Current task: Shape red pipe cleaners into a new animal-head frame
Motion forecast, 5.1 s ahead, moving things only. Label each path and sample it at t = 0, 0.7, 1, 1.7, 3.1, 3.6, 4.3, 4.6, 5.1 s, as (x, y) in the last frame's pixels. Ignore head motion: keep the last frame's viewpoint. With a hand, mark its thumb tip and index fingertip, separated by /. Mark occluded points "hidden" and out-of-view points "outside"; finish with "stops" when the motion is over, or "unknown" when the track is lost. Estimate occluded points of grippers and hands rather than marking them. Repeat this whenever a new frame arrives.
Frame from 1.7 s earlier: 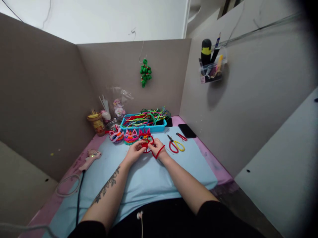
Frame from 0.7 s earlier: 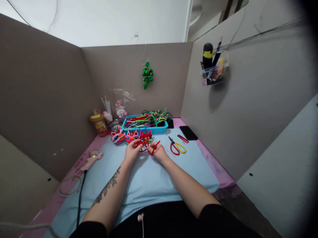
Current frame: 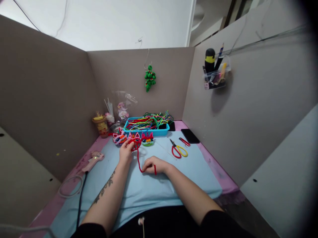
red pipe cleaner frame: (136, 145) (149, 150) (149, 150) (149, 151) (139, 144) (138, 143) (148, 148) stops
left hand: (134, 142)/(131, 138) (145, 147)/(144, 143) (146, 148)/(145, 143) (146, 148)/(145, 143) (137, 142)/(133, 139) (133, 141)/(130, 138) (145, 146)/(142, 141) stops
right hand: (144, 172)/(141, 172) (152, 148)/(150, 148) (151, 148)/(149, 150) (148, 151)/(149, 148) (152, 146)/(156, 142) (158, 141)/(155, 142) (148, 148)/(146, 154) (150, 150)/(148, 154) (149, 149)/(145, 153)

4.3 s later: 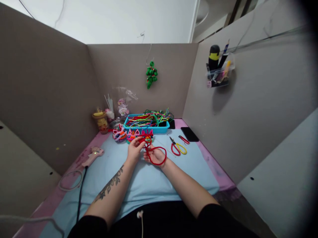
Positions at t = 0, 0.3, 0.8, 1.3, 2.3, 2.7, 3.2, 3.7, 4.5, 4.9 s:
left hand: (145, 142)/(142, 138) (144, 142)/(142, 137) (145, 143)/(143, 138) (147, 144)/(145, 139) (145, 144)/(144, 139) (145, 144)/(143, 139) (146, 146)/(146, 139) (149, 150)/(150, 141) (144, 144)/(142, 137) (151, 150)/(151, 147)
right hand: (148, 145)/(145, 151) (150, 146)/(148, 150) (149, 146)/(144, 150) (148, 148)/(148, 151) (149, 149)/(146, 144) (149, 149)/(145, 144) (150, 147)/(148, 148) (153, 145)/(151, 145) (153, 145)/(151, 147) (154, 144)/(153, 144)

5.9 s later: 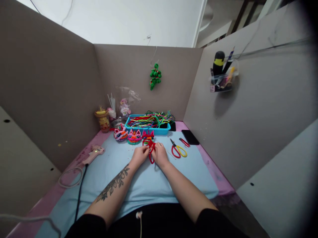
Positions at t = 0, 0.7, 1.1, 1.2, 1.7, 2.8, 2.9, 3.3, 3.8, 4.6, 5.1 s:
left hand: (149, 149)/(151, 151) (149, 150)/(150, 152) (147, 148)/(148, 149) (147, 148)/(149, 150) (148, 148)/(149, 150) (148, 146)/(143, 145) (147, 147)/(144, 145) (148, 148)/(149, 144) (146, 147)/(146, 140) (149, 150)/(149, 147) (145, 147)/(145, 144)
right hand: (153, 148)/(152, 149) (152, 148)/(152, 148) (151, 148)/(152, 147) (151, 148)/(152, 147) (154, 146)/(152, 146) (153, 147)/(150, 144) (152, 147)/(150, 145) (152, 148)/(150, 147) (152, 148)/(150, 147) (152, 149)/(150, 148) (155, 145)/(153, 141)

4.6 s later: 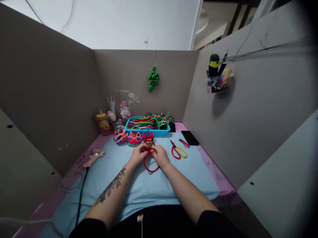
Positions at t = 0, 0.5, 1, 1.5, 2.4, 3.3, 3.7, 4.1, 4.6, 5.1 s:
red pipe cleaner frame: (150, 153) (148, 150) (141, 147) (142, 144) (148, 148) (149, 149) (140, 144) (142, 145) (140, 144) (144, 145)
left hand: (149, 152)/(149, 148) (145, 148)/(145, 146) (140, 144)/(138, 143) (140, 144)/(139, 141) (144, 148)/(144, 145) (148, 152)/(147, 149) (139, 143)/(137, 140) (140, 145)/(138, 141) (137, 144)/(135, 140) (142, 145)/(139, 141)
right hand: (152, 151)/(150, 149) (155, 147)/(153, 143) (142, 166)/(142, 164) (153, 148)/(150, 148) (156, 146)/(156, 146) (150, 153)/(150, 152) (153, 149)/(153, 149) (150, 150)/(149, 151) (142, 179)/(142, 180) (152, 148)/(153, 146)

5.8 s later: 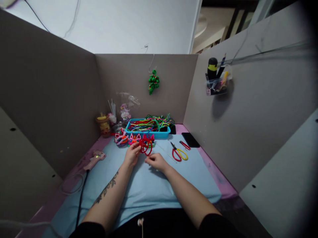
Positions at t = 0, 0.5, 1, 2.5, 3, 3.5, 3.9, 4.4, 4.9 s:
red pipe cleaner frame: (144, 147) (150, 153) (150, 152) (150, 151) (151, 152) (146, 149) (142, 149) (140, 147) (142, 151)
left hand: (142, 147)/(139, 143) (146, 151)/(146, 147) (147, 152)/(147, 147) (147, 150)/(145, 147) (148, 151)/(147, 148) (144, 147)/(141, 144) (142, 147)/(138, 144) (139, 146)/(135, 144) (142, 147)/(140, 145)
right hand: (145, 161)/(147, 165) (152, 153)/(148, 148) (153, 151)/(151, 151) (154, 151)/(152, 145) (154, 150)/(152, 149) (147, 161)/(143, 155) (141, 169)/(136, 163) (137, 188)/(133, 191) (148, 149)/(146, 148)

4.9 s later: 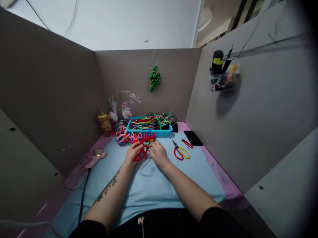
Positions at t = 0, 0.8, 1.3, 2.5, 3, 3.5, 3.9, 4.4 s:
red pipe cleaner frame: (143, 149) (148, 153) (148, 151) (151, 150) (151, 150) (147, 150) (145, 148) (143, 148)
left hand: (143, 145)/(140, 142) (148, 150)/(146, 147) (149, 151)/(147, 147) (149, 149)/(148, 146) (150, 149)/(149, 146) (145, 145)/(143, 143) (144, 145)/(141, 143) (142, 145)/(140, 142)
right hand: (149, 147)/(147, 146) (152, 152)/(149, 153) (152, 150)/(151, 150) (152, 149)/(150, 150) (150, 149)/(149, 151) (149, 158)/(144, 153) (143, 169)/(141, 170) (149, 159)/(142, 154)

